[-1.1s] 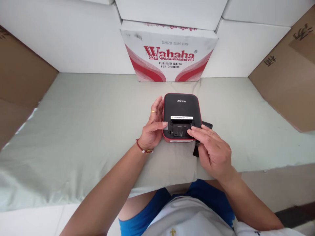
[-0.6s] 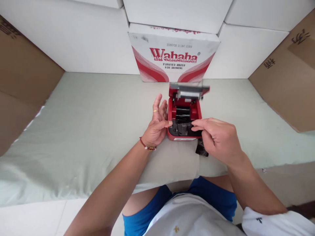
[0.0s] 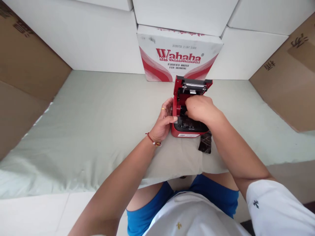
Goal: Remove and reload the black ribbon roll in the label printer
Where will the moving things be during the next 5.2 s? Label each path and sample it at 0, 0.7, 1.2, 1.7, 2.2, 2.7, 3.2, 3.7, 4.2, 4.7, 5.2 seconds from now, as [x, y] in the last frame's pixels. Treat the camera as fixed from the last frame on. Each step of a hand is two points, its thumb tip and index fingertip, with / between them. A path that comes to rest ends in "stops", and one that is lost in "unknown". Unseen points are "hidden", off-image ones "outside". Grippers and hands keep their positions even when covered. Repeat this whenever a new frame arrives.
black and red label printer lid: [193, 85] [193, 85] [193, 85] [193, 85] [193, 85] [193, 85] [193, 85] [189, 104] [189, 104] [190, 104] [192, 99]
black ribbon roll: [183, 112] [232, 132] [226, 146] stops
black ribbon roll: [205, 142] [205, 142] [208, 136] [194, 118] [183, 111] [190, 117] [194, 115] [190, 122] stops
left hand: [176, 118]/[173, 99] [176, 117]/[172, 99] [176, 117]/[173, 99] [176, 117]/[173, 99] [177, 117]/[174, 99] [179, 124]/[173, 109] [189, 133]/[197, 132] [190, 133]/[198, 133] [185, 132]/[195, 126] [176, 119]/[170, 96] [175, 120]/[163, 92]
right hand: [189, 111]/[187, 109] [234, 128]/[234, 129] [209, 128]/[205, 125] [197, 114]/[191, 106] [189, 109]/[183, 105] [199, 137]/[190, 130] [208, 94]/[202, 77] [203, 116]/[197, 119] [201, 116]/[197, 117] [202, 138]/[189, 133] [202, 132]/[188, 133]

